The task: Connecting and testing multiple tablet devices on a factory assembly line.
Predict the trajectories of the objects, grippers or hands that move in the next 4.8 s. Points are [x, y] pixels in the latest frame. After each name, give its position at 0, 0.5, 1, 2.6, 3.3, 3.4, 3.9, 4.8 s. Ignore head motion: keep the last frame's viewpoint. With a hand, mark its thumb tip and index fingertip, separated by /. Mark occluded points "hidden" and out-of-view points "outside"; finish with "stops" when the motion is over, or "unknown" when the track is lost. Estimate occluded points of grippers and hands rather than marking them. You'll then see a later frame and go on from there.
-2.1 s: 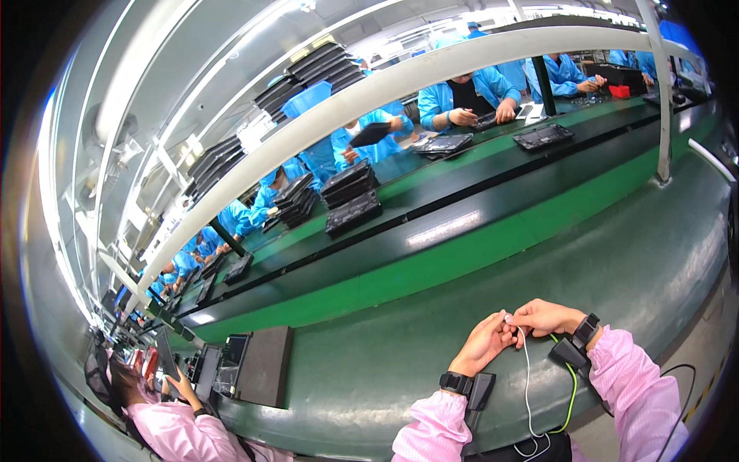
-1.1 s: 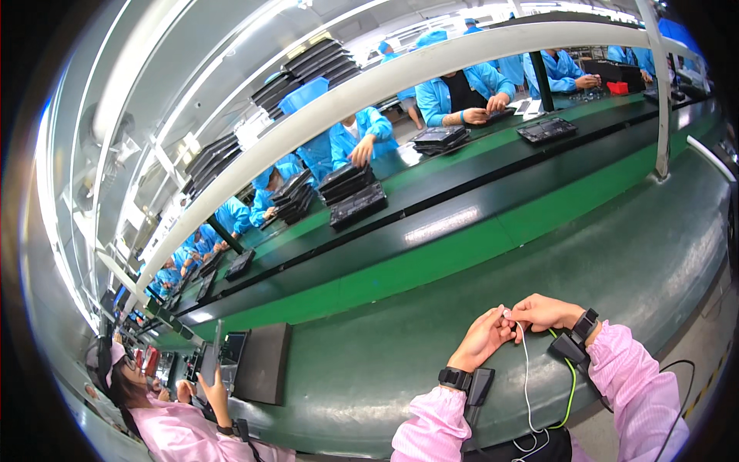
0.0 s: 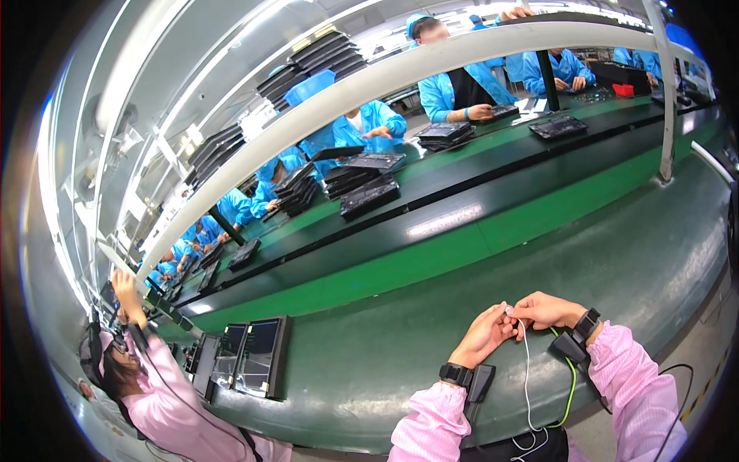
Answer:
left hand: [501, 303]/[506, 313] [500, 302]/[506, 313] outside outside outside outside outside outside

